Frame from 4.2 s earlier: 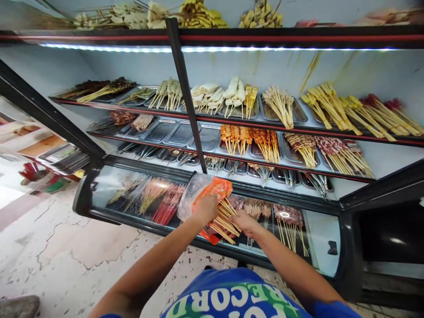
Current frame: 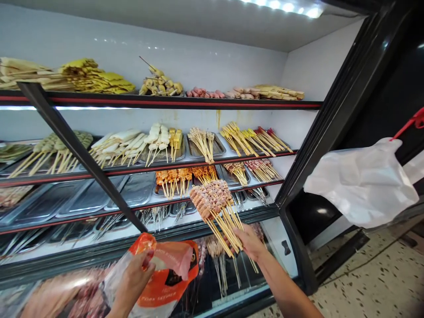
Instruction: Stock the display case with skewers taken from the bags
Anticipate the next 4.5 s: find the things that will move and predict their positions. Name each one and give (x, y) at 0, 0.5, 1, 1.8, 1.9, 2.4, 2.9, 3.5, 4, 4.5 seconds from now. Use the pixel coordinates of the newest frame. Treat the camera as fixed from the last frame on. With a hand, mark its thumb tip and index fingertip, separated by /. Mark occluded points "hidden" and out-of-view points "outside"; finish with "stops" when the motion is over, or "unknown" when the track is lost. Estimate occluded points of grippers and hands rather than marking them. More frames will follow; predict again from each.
orange and clear plastic skewer bag: (157, 279) (163, 275) (165, 281) (167, 278) (167, 276) (162, 285) (147, 302) outside (164, 292) (167, 282)
bunch of raw pork skewers: (217, 210) (215, 212) (211, 219) (211, 223) (210, 221) (213, 246) (206, 270) (208, 276) (211, 266) (210, 260)
left hand: (151, 263)/(152, 256) (165, 266)/(164, 270) (165, 271)/(165, 273) (163, 271)/(163, 272) (163, 270)/(163, 272) (152, 276)/(155, 276) (147, 274)/(151, 272) (163, 259)/(162, 260) (179, 245)/(175, 248) (178, 240)/(178, 244)
right hand: (233, 227)/(227, 227) (233, 229)/(228, 230) (231, 236)/(227, 237) (232, 241)/(227, 242) (232, 240)/(227, 243) (239, 263)/(235, 266) (238, 281)/(234, 287) (235, 297)/(232, 304) (240, 282)/(235, 293) (237, 276)/(230, 284)

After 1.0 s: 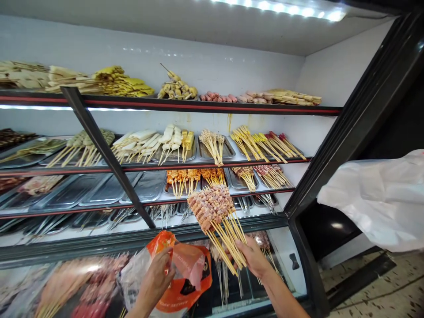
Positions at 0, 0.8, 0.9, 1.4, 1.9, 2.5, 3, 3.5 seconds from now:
orange and clear plastic skewer bag: (168, 277) (171, 275) (171, 273) (166, 281) (151, 296) (149, 317) (167, 288) (170, 279)
bunch of raw pork skewers: (217, 221) (216, 225) (215, 223) (218, 249) (209, 273) (210, 279) (214, 269) (213, 263)
left hand: (169, 268)/(169, 269) (167, 267)/(168, 268) (168, 267)/(167, 269) (157, 271)/(160, 271) (153, 268)/(156, 267) (168, 255)/(168, 257) (184, 244)/(180, 247) (183, 239)/(183, 242)
right hand: (236, 241)/(232, 242) (237, 246)/(232, 247) (237, 246)/(232, 247) (243, 270)/(238, 272) (241, 289)/(236, 295) (237, 305)/(233, 312) (243, 291)/(237, 301) (240, 284)/(232, 290)

